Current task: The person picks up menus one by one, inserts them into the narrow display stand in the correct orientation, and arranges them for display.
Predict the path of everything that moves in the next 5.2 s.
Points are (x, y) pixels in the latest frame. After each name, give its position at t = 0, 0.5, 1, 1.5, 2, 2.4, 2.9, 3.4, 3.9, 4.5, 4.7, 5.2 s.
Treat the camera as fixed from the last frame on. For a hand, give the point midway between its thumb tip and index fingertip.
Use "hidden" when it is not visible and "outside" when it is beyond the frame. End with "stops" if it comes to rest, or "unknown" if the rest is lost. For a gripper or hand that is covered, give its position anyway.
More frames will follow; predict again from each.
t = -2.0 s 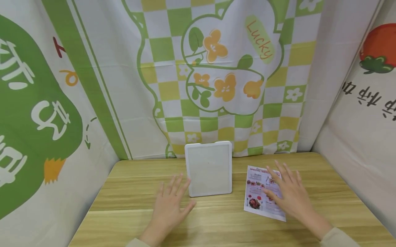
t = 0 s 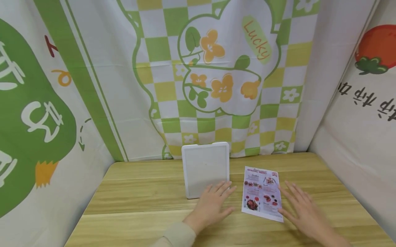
left hand: (229, 195) (238, 195) (242, 195) (243, 198) (246, 203) (246, 203) (245, 202) (245, 202) (245, 202) (241, 195) (241, 193) (242, 191)
right hand: (271, 195) (268, 197) (268, 199) (267, 203) (270, 206) (270, 206) (271, 203) (270, 196) (273, 190) (275, 191) (277, 192) (281, 192)

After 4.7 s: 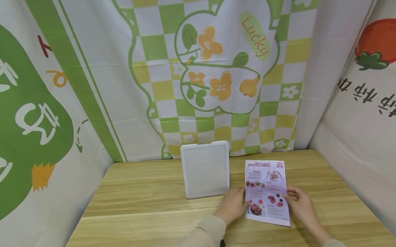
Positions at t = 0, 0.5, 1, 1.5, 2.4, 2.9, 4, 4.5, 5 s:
printed paper menu: (267, 191) (269, 190) (270, 188) (270, 190) (261, 192) (249, 193) (226, 191) (217, 180) (213, 168)
left hand: (241, 192) (242, 190) (243, 188) (242, 190) (234, 198) (223, 201) (200, 200) (192, 190) (187, 175)
right hand: (278, 190) (281, 191) (282, 190) (283, 190) (276, 192) (264, 193) (240, 189) (232, 180) (228, 169)

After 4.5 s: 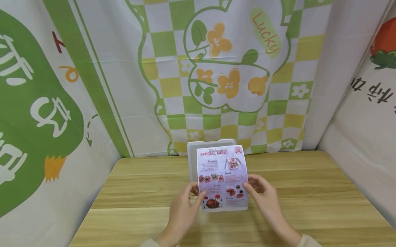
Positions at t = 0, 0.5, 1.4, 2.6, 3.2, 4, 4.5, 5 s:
printed paper menu: (223, 178) (219, 165) (217, 146) (214, 121) (208, 110) (204, 106) (204, 110) (206, 117)
left hand: (198, 187) (193, 172) (192, 154) (190, 130) (186, 120) (182, 118) (181, 121) (183, 126)
right hand: (238, 178) (234, 168) (232, 148) (229, 121) (224, 109) (220, 105) (219, 109) (220, 116)

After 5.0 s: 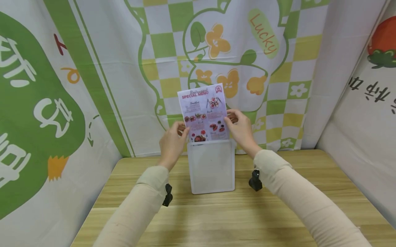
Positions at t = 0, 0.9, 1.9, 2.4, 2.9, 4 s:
printed paper menu: (205, 117) (209, 127) (210, 139) (210, 143) (211, 147) (212, 160)
left hand: (183, 126) (185, 129) (187, 129) (187, 132) (187, 134) (188, 136)
right hand: (219, 116) (222, 126) (221, 126) (223, 123) (222, 120) (223, 132)

